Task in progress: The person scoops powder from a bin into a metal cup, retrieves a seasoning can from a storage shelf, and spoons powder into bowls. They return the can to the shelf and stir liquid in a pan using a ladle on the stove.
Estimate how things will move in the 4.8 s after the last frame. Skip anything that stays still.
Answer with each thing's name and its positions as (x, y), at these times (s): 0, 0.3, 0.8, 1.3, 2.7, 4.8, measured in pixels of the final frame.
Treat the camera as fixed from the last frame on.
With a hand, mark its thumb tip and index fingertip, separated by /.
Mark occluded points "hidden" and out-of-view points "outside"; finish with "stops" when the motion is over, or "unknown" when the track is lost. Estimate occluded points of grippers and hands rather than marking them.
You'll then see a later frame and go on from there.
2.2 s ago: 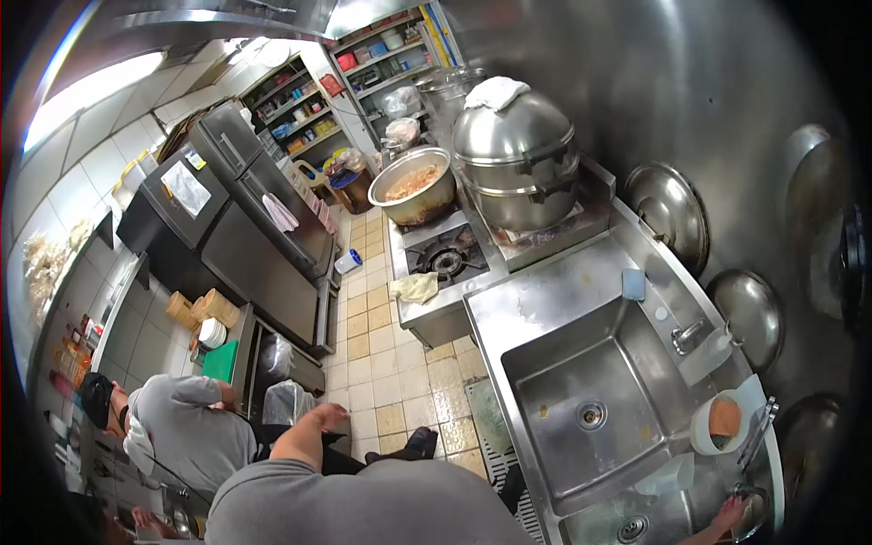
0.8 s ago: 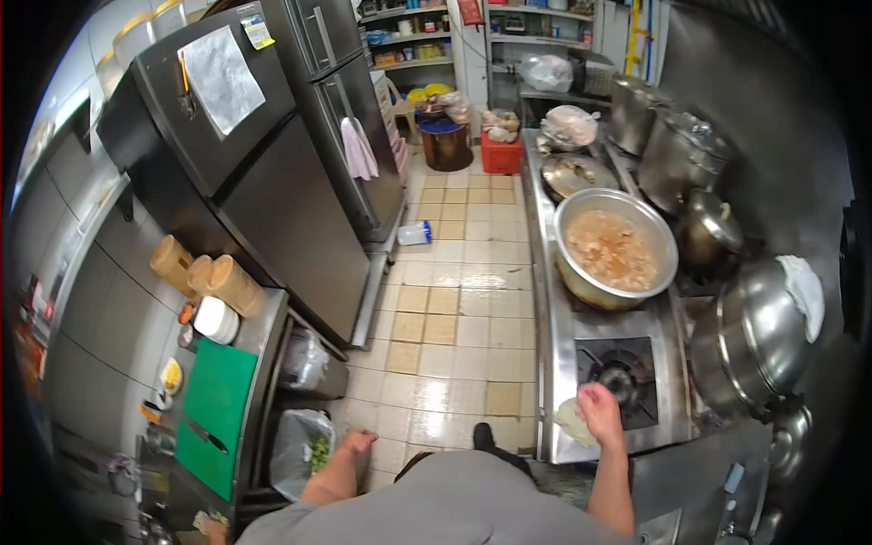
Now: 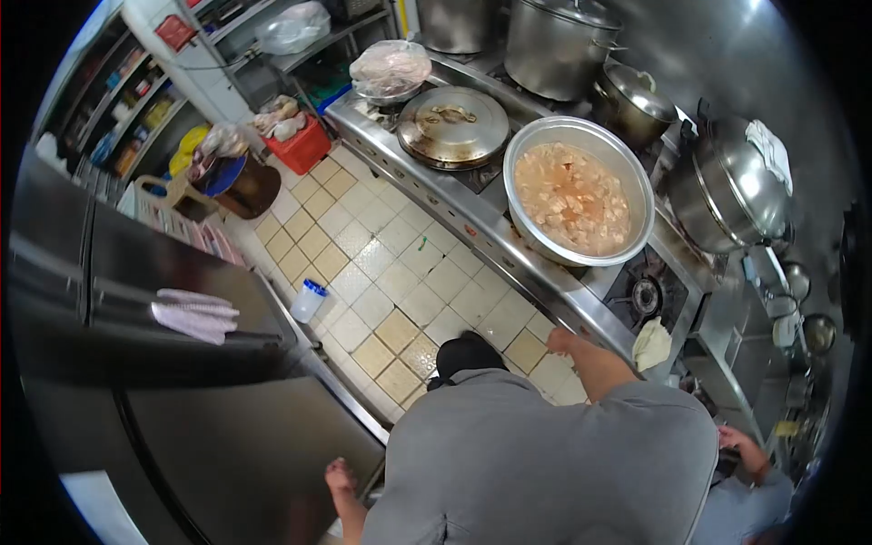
left hand: (339, 455)/(341, 456) (240, 327)/(224, 322) (202, 303)/(216, 309) (216, 314)/(221, 315) (177, 179)/(180, 184) unknown
right hand: (544, 346)/(548, 346) (504, 317)/(507, 321) (350, 169)/(354, 171) (352, 176)/(353, 176) (173, 76)/(175, 70) unknown

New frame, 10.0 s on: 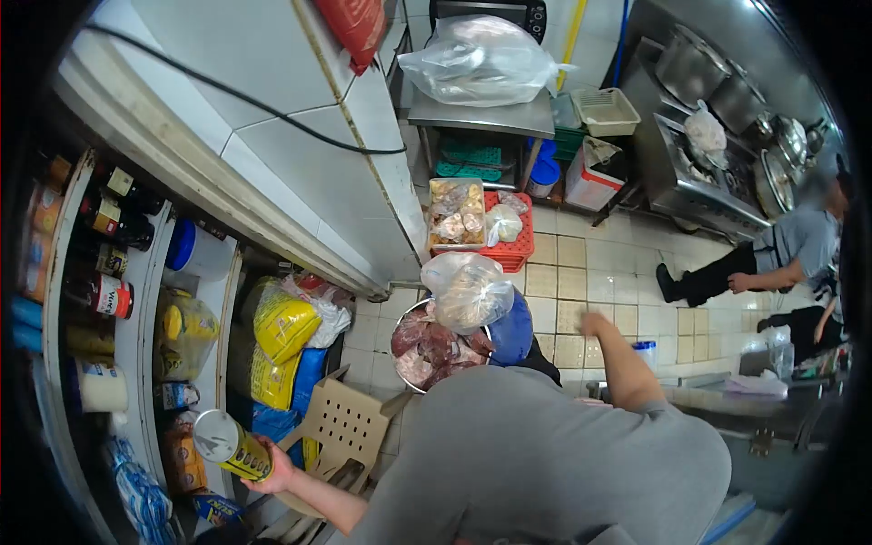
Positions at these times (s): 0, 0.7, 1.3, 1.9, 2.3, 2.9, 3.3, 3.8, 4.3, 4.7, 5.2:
yellow seasoning can: (233, 446) (534, 264) (610, 271) (602, 231) (686, 321) (752, 346) (769, 323) (792, 298) (804, 305) (814, 304) (825, 308)
yellow plastic lid: hidden (510, 287) (624, 264) (636, 303) (715, 313) (760, 332) (778, 340) hidden hidden hidden hidden
metal pull-tab can lid: hidden hidden hidden (594, 230) (684, 326) (753, 357) (771, 324) (799, 296) (808, 304) (817, 303) (828, 307)
left hand: (243, 475)/(233, 443) (545, 293)/(482, 256) (632, 281)/(623, 232) (637, 301)/(608, 299) (712, 301)/(709, 352) (771, 318)/(768, 354) (774, 308)/(773, 328) (789, 297)/(797, 302) (801, 304)/(806, 308) (814, 307)/(815, 305) (824, 311)/(826, 306)
right hand: (577, 323)/(582, 316) (579, 273)/(576, 273) (591, 241)/(568, 265) (588, 225)/(593, 261) (659, 323)/(671, 335) (734, 357)/(734, 356) (766, 344)/(761, 329) (806, 299)/(808, 302) (814, 308)/(815, 308) (821, 307)/(821, 306) (831, 310)/(831, 307)

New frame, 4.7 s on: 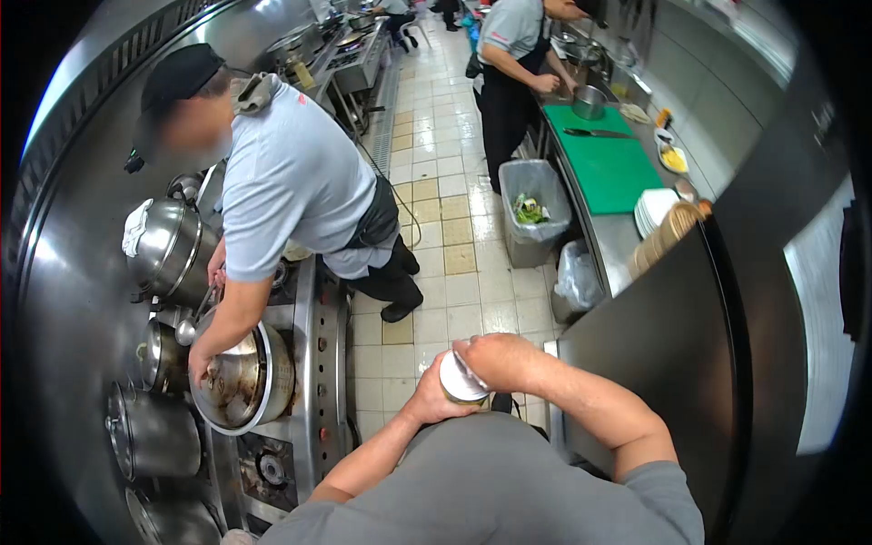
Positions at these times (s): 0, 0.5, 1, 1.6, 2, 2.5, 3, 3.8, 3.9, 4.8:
yellow seasoning can: (463, 380) (457, 189) (412, 109) (363, 93) (346, 76) (334, 57) (329, 54) (323, 61) stops
metal pull-tab can lid: (463, 376) (457, 181) (411, 101) (361, 88) (343, 67) (333, 54) (329, 51) (322, 59) stops
left hand: (476, 408)/(463, 351) (467, 207)/(451, 172) (423, 113)/(401, 103) (373, 93)/(350, 93) (353, 77)/(336, 74) (343, 55)/(328, 57) (336, 53)/(323, 54) (328, 57)/(316, 64) stops
right hand: (477, 366)/(471, 351) (465, 168)/(456, 160) (411, 89)/(402, 89) (356, 81)/(352, 81) (337, 58)/(330, 59) (336, 51)/(330, 50) (325, 50)/(328, 49) (320, 57)/(316, 58) stops

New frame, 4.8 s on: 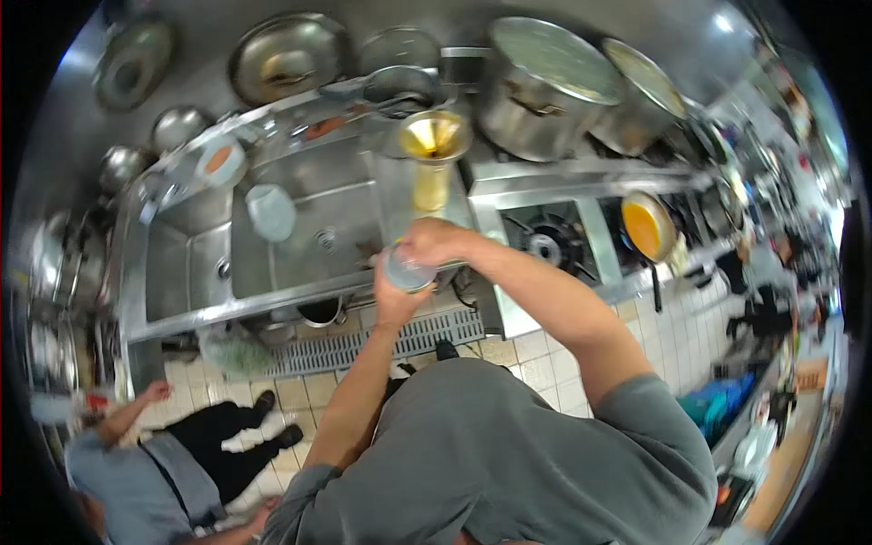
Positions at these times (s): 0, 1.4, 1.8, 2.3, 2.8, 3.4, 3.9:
yellow seasoning can: (407, 267) (494, 478) (470, 538) outside outside outside outside
yellow plastic lid: hidden (525, 482) outside outside outside outside outside
metal pull-tab can lid: (409, 268) outside outside hidden hidden hidden hidden
left hand: (432, 280)/(394, 246) (475, 490)/(516, 478) (452, 543)/outside outside outside outside unknown
right hand: (407, 261)/(414, 251) outside outside (284, 541)/(281, 539) outside outside outside

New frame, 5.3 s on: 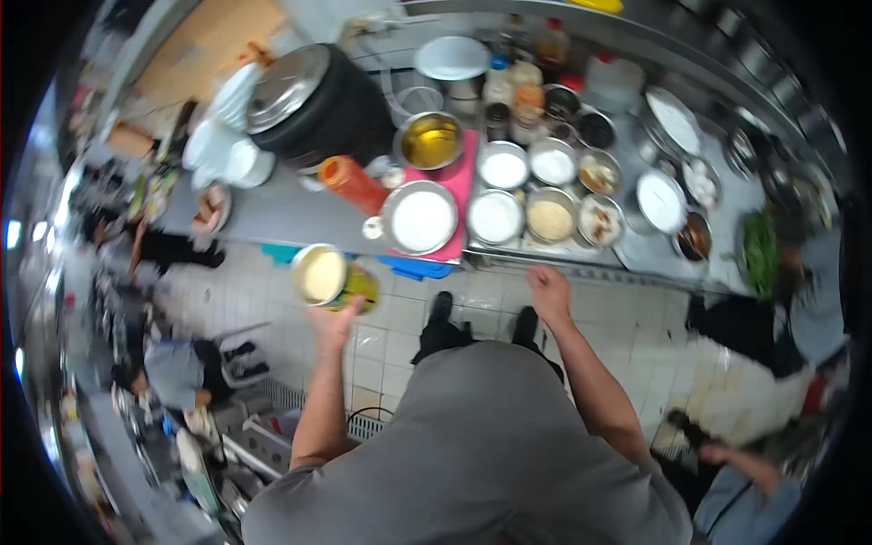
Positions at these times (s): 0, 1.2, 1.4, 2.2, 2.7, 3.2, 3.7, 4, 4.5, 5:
yellow seasoning can: (335, 279) (299, 211) stops
small metal spoon: hidden (536, 259) (531, 283) (396, 352) (329, 344) (303, 346) (283, 336) (193, 209) (186, 227) (212, 320)
white paper napkin: hidden hidden hidden (194, 143) (194, 143) (199, 143) (181, 150) (168, 159) (195, 201) (224, 295)
left hand: (364, 294)/(340, 272) (313, 299)/(297, 282) (330, 322)/(334, 315) (170, 218)/(172, 218) (193, 146)/(192, 144) (195, 145)/(196, 143) (173, 154)/(176, 147) (160, 165)/(171, 152) (194, 199)/(194, 196) (217, 289)/(226, 289)
right hand: (530, 271)/(530, 269) (536, 273)/(537, 273) (531, 299)/(534, 302) (418, 357)/(414, 360) (332, 336)/(327, 344) (303, 348)/(299, 354) (285, 329)/(286, 332) (187, 227)/(190, 227) (183, 236)/(187, 237) (209, 326)/(213, 321)

